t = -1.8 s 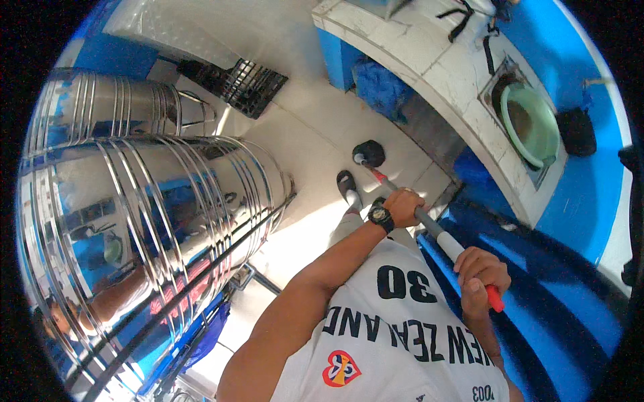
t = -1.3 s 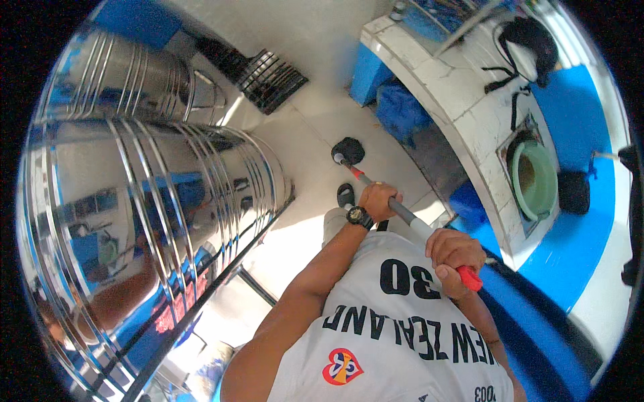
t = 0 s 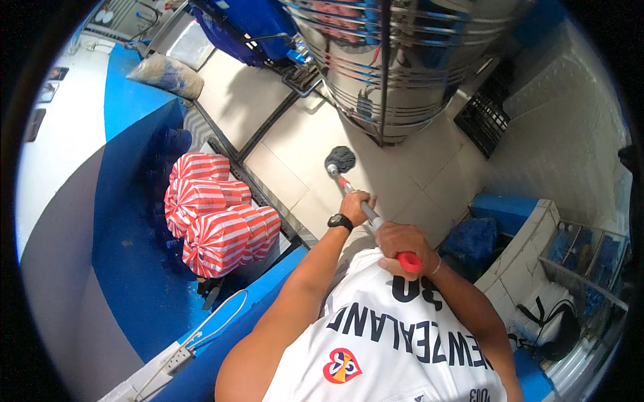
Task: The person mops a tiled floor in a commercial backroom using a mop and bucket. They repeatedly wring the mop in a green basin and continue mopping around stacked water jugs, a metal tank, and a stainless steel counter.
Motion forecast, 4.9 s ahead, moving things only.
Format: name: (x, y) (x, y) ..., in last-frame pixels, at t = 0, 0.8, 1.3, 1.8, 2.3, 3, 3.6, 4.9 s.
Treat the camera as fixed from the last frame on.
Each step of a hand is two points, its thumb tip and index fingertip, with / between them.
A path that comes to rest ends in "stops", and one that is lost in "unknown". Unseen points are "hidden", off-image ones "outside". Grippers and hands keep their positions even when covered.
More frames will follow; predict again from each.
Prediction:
mop with grey and red handle: (346, 186) (275, 176) (279, 124) (312, 93) (290, 134) (273, 186) (348, 162) (487, 353)
left hand: (374, 198)/(367, 204) (322, 190)/(316, 200) (333, 136)/(329, 146) (369, 108)/(365, 115) (355, 138)/(353, 143) (325, 184)/(322, 193) (392, 187)/(382, 183) outside
right hand: (382, 264)/(395, 257) (308, 226)/(323, 215) (326, 119)/(337, 105) (317, 86)/(327, 77) (295, 122)/(311, 123) (307, 191)/(324, 190) (398, 235)/(402, 240) (470, 311)/(474, 316)

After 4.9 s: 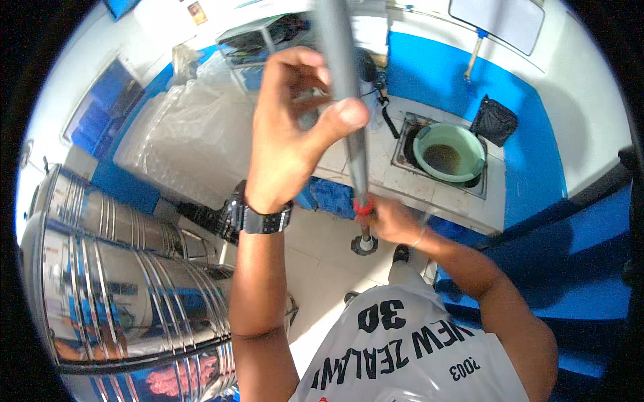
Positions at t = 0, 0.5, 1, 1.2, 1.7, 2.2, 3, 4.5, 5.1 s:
mop with grey and red handle: (363, 206) (482, 29) (499, 37) (502, 36) (517, 41) (517, 44) (507, 59) (520, 88) (528, 92)
left hand: (358, 114)/(328, 89) (454, 154)/(439, 143) (495, 70)/(492, 76) (499, 62)/(498, 72) (508, 79)/(502, 78) (501, 63)/(506, 76) (509, 77)/(507, 70) (521, 106)/(515, 102) (522, 111)/(519, 102)
right hand: (359, 218)/(363, 208) outside unknown

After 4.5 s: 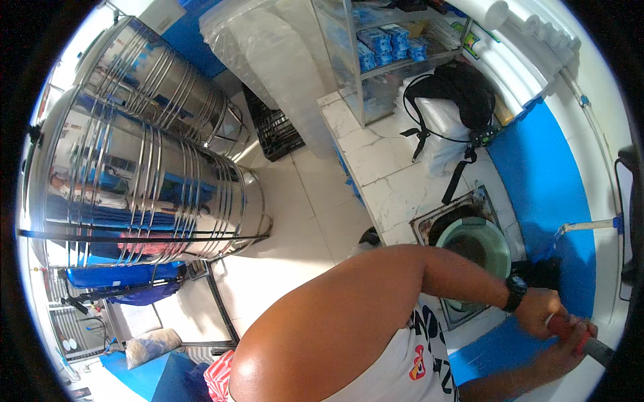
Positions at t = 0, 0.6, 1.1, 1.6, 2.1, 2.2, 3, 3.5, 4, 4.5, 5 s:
mop with grey and red handle: (569, 332) (565, 348) (563, 373) (562, 361) (555, 355) (568, 357) (572, 348) (571, 334) (577, 344) (580, 359) (582, 352)
left hand: (546, 343)/(552, 329) (540, 348)/(552, 336) (534, 373)/(536, 368) (536, 360)/(545, 352) (535, 349)/(539, 339) (539, 352)/(542, 344) (548, 346)/(555, 338) (551, 337)/(554, 323) (553, 344)/(558, 331) (548, 353)/(551, 344) (548, 350)/(546, 340)
right hand: (582, 329)/(585, 324) (584, 344)/(582, 346) unknown

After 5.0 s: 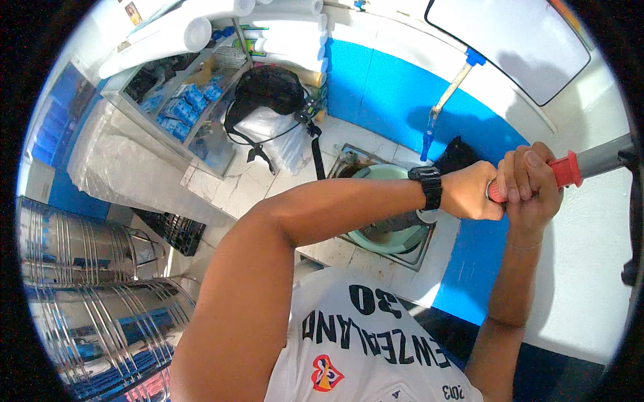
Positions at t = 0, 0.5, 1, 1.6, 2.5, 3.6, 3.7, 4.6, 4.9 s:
mop with grey and red handle: (533, 179) (526, 188) (512, 185) (519, 187) (525, 197) (522, 200) (518, 196) (324, 354) (208, 263)
left hand: (498, 211)/(486, 206) (499, 210)/(492, 197) (490, 206)/(488, 192) (494, 211)/(490, 194) (498, 215)/(490, 200) (495, 216)/(491, 202) (493, 216)/(488, 202) (289, 269)/(324, 256) (216, 288)/(216, 276)
right hand: (530, 156)/(536, 177) (519, 159)/(526, 179) (504, 154)/(511, 181) (512, 157)/(519, 187) (521, 173)/(524, 203) (515, 178)/(518, 205) (509, 176)/(514, 203) unknown

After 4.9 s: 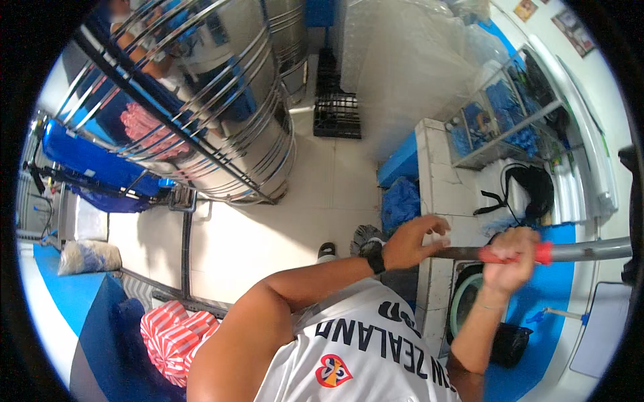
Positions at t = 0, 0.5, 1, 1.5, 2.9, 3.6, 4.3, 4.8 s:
mop with grey and red handle: (513, 254) (399, 232) (362, 219) (371, 227) (363, 161) (354, 153) (358, 139) (331, 142)
left hand: (448, 241)/(446, 231) (382, 235)/(382, 231) (398, 265)/(400, 252) (399, 283)/(401, 274) (405, 220)/(404, 217) (382, 203)/(382, 198) (392, 194)/(390, 190) (353, 194)/(357, 182)
right hand: (527, 232)/(522, 249) (612, 262)/(604, 263) (421, 282)/(422, 278) (431, 309)/(437, 308) (448, 226)/(453, 219) (444, 217)/(443, 207) (477, 212)/(473, 200) (397, 194)/(399, 193)

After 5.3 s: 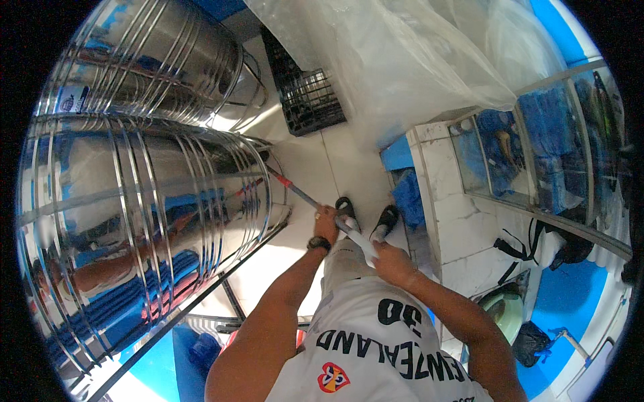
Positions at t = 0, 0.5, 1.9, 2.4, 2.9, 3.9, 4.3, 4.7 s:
mop with grey and red handle: (285, 181) (291, 195) (289, 189) (298, 198) (298, 195) (300, 212) (296, 198) (281, 183)
left hand: (344, 219)/(334, 214) (342, 237)/(337, 226) (345, 227)/(344, 215) (348, 194)/(341, 195) (360, 192)/(353, 192) (370, 225)/(367, 215) (349, 225)/(337, 213) (350, 235)/(339, 214)
right hand: (373, 261)/(377, 243) (370, 273)/(372, 259) (393, 261)/(386, 239) (392, 205)/(389, 199) (410, 203)/(397, 194) (419, 257)/(415, 240) (381, 269)/(381, 255) (352, 239)/(354, 230)

